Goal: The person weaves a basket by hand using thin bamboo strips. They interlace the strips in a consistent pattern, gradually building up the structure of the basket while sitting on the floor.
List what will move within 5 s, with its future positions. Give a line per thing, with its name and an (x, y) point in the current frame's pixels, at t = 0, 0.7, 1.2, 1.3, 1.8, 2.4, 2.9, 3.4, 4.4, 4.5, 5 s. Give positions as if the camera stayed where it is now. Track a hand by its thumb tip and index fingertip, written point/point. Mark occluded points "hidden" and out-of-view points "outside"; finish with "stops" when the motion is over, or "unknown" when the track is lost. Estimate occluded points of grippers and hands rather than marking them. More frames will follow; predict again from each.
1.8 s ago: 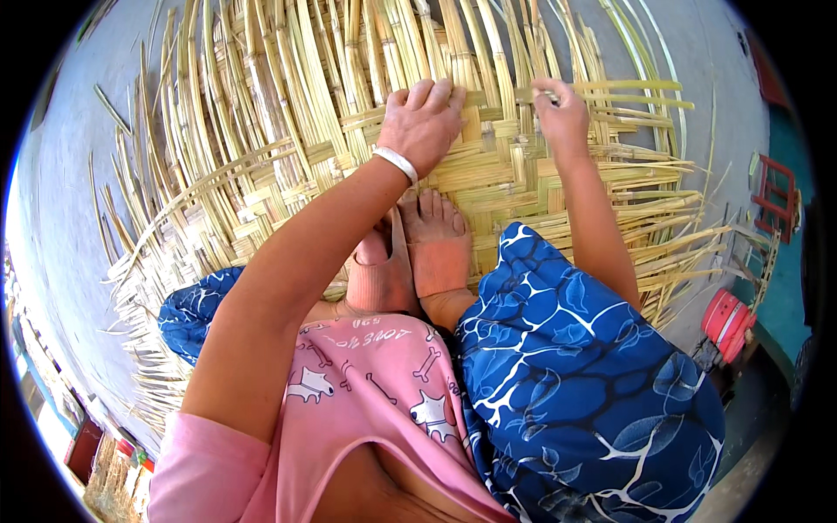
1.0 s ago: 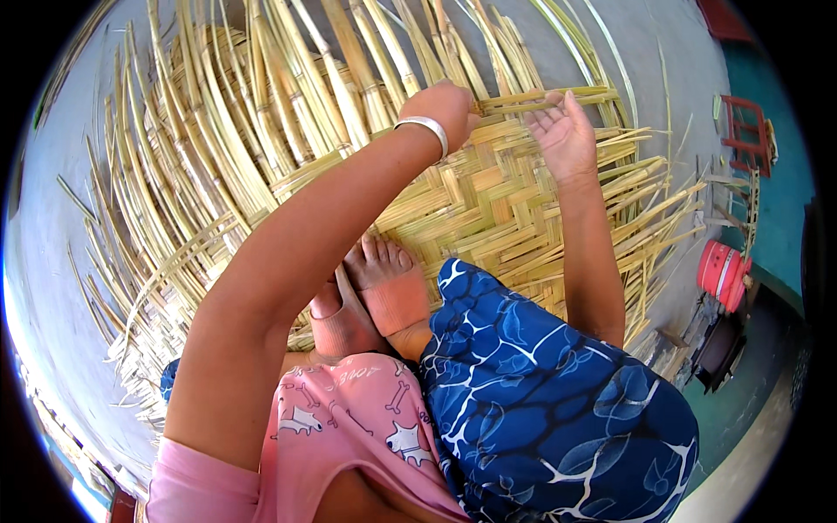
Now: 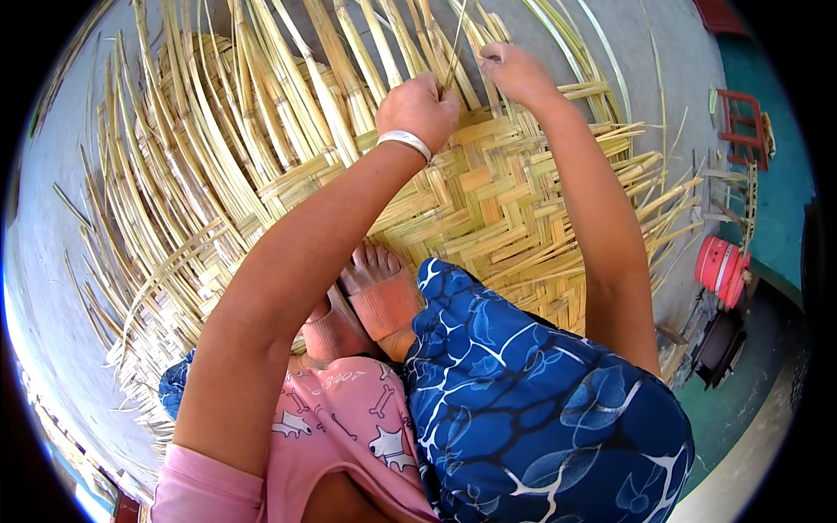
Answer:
long thin bamboo weaving strip: (451, 72) (454, 77) (447, 73) (445, 75) (430, 74) (460, 81) (437, 73) stops
pair of flat yellow bamboo strips: (489, 72) (492, 67) (487, 57) (495, 55) (490, 55) (489, 62) (480, 53) (469, 52) (496, 49) (496, 47) (477, 46)
left hand: (451, 95)/(437, 103) (455, 95)/(437, 103) (448, 96)/(437, 102) (445, 96)/(435, 102) (442, 91)/(432, 97) (455, 95)/(444, 96) (442, 88)/(432, 97) (448, 90)/(434, 100) (439, 87)/(427, 93) (437, 86)/(425, 91) (441, 92)/(433, 99)
right hand: (480, 64)/(485, 55) (499, 66)/(500, 63) (488, 60)/(478, 53) (477, 58)/(472, 50) (477, 67)/(466, 54) (487, 42)/(477, 35) (464, 58)/(467, 50) (454, 59)/(459, 59) (486, 60)/(477, 43) (486, 57)/(475, 40) (464, 48)/(462, 36)

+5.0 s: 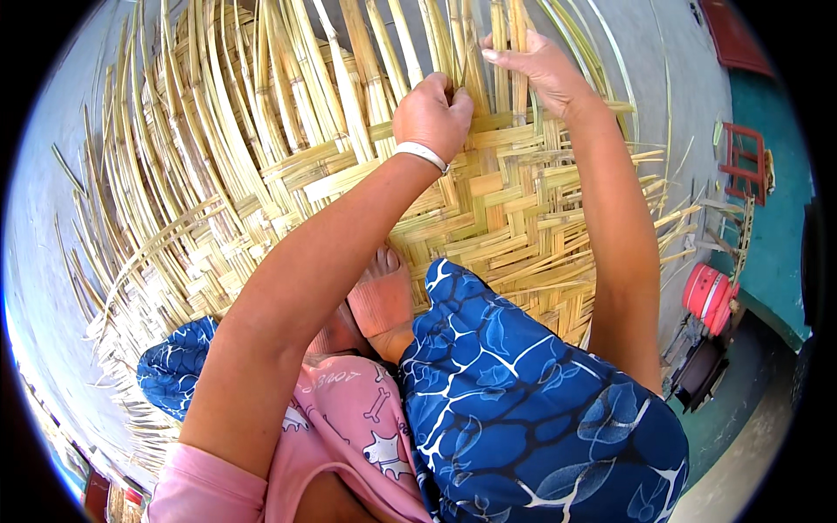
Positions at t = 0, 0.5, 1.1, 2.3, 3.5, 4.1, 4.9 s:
long thin bamboo weaving strip: (456, 76) (455, 77) (488, 91) (478, 120) (549, 88) (312, 158) (119, 269)
left hand: (461, 94)/(451, 99) (458, 90)/(449, 97) (475, 104)/(470, 98) (461, 139)/(457, 104) (543, 97)/(529, 92) (292, 157)/(300, 153) (111, 266)/(112, 254)
right hand: (490, 53)/(488, 41) (494, 58)/(495, 47) (560, 57)/(555, 47) (538, 104)/(537, 100) (580, 80)/(567, 87) (524, 137)/(524, 127) (302, 205)/(276, 172)

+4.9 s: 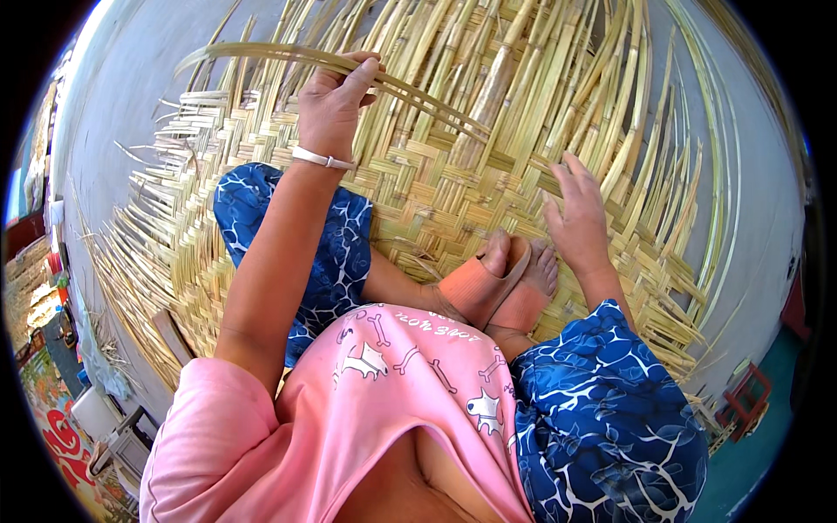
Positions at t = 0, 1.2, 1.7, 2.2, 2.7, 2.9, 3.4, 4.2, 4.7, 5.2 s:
long thin bamboo weaving strip: (366, 75) (294, 94) (444, 65) (493, 139) (501, 144) (503, 139) (490, 131) (376, 99) (334, 94) (239, 114)
bunch of long yellow-green bamboo strips: hidden hidden (375, 61) (423, 67) (418, 81) (427, 79) (447, 65) (413, 80) stops
left hand: (367, 64)/(370, 57) (245, 81)/(246, 83) (325, 30)/(339, 33) (422, 48)/(410, 60) (438, 37)/(448, 65) (452, 48)/(461, 77) (455, 60)/(472, 85) (369, 97)/(374, 90) (318, 90)/(321, 80) (195, 125)/(196, 114)
right hand: (552, 199)/(559, 166) (473, 141)/(482, 137) (481, 128)/(491, 129) (487, 134)/(498, 143) (493, 135)/(502, 144) (491, 133)/(501, 146) (484, 127)/(490, 130) (483, 142)/(472, 128) (479, 171)/(465, 144) (568, 210)/(548, 183)

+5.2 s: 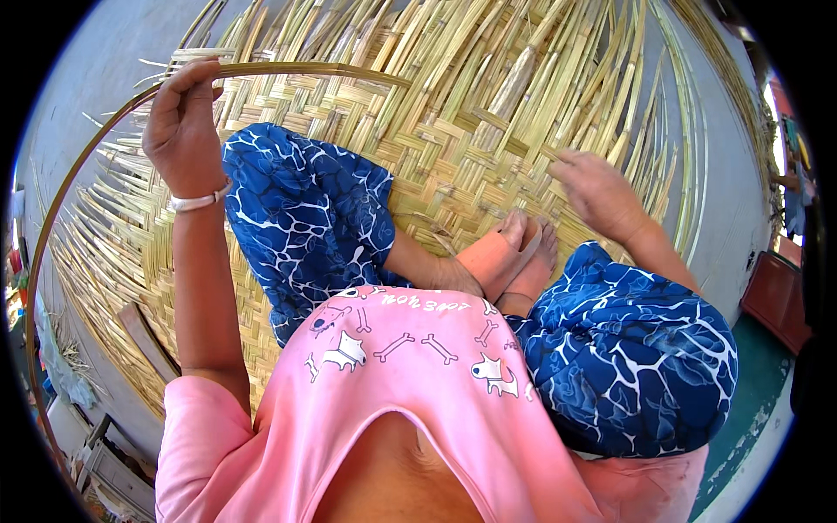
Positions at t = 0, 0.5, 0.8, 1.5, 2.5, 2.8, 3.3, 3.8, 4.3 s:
long thin bamboo weaving strip: (262, 68) (248, 71) (278, 70) (408, 68) (321, 37) (329, 46) (335, 62) (243, 69) (212, 74)
bunch of tan bamboo strips: hidden hidden (366, 27) (399, 22) (363, 13) (363, 13) (363, 13) hidden hidden
left hand: (204, 76)/(208, 63) (200, 75)/(204, 65) (217, 41)/(220, 32) (396, 41)/(373, 37) (306, 26)/(309, 19) (316, 42)/(314, 39) (324, 60)/(314, 61) (208, 74)/(194, 80) (177, 82)/(175, 79)
right hand: (574, 189)/(557, 165) (403, 68)/(396, 52) (374, 91)/(389, 87) (396, 69)/(414, 78) (396, 70)/(395, 61) (395, 66)/(395, 65) (390, 74)/(390, 72) (356, 62)/(353, 55) (325, 68)/(332, 61)

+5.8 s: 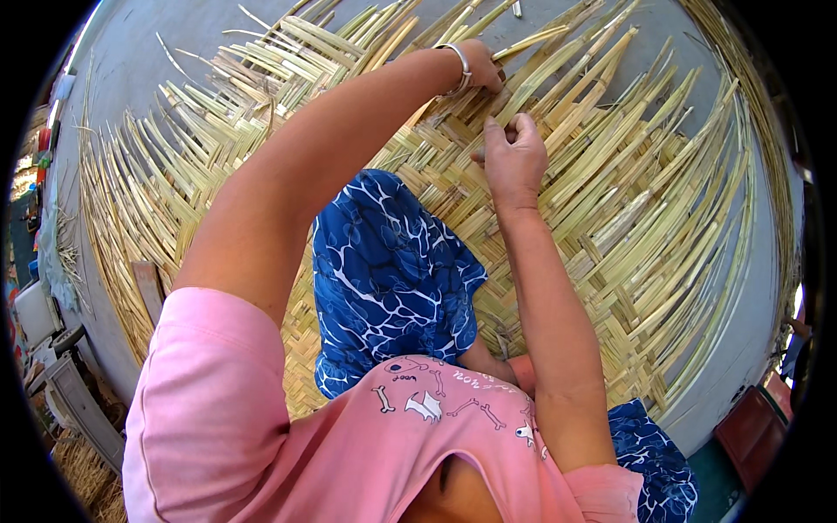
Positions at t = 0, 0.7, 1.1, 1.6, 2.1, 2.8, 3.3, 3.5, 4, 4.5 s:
long thin bamboo weaving strip: (504, 128) (419, 71) (397, 71) (374, 49) (436, 67) (422, 57) (361, 27) (362, 32) (349, 50) (328, 61)
bunch of tan bamboo strips: (510, 55) (454, 67) (440, 50) (423, 31) (407, 13) (410, 16) (387, 37) stops
left hand: (498, 94)/(484, 71) (412, 61)/(420, 55) (390, 65)/(398, 60) (347, 40)/(354, 34) (422, 50)/(405, 39) (421, 56)/(414, 53) (394, 42)/(393, 36) (380, 49)/(381, 43) (369, 59)/(369, 54) (360, 93)/(352, 64)
right hand: (489, 119)/(495, 134) (482, 127)/(486, 119) (478, 139)/(473, 129) (408, 78)/(418, 78) (427, 73)/(434, 74) (421, 74)/(427, 67) (428, 74)/(426, 69) (426, 77)/(421, 73) (423, 84)/(414, 79) (410, 112)/(400, 95)

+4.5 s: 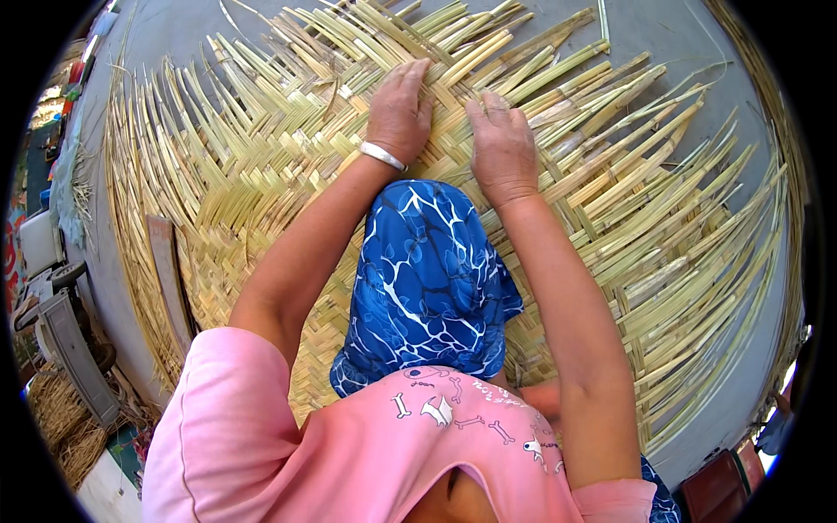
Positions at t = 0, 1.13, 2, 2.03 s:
long thin bamboo weaving strip: (403, 50) (430, 62) hidden hidden
left hand: (432, 93)/(430, 60) (464, 126)/(477, 100) (463, 136)/(439, 119) (459, 138)/(434, 120)
right hand: (482, 127)/(475, 106) (617, 313)/(608, 288) (531, 497)/(532, 495) (525, 495)/(525, 495)

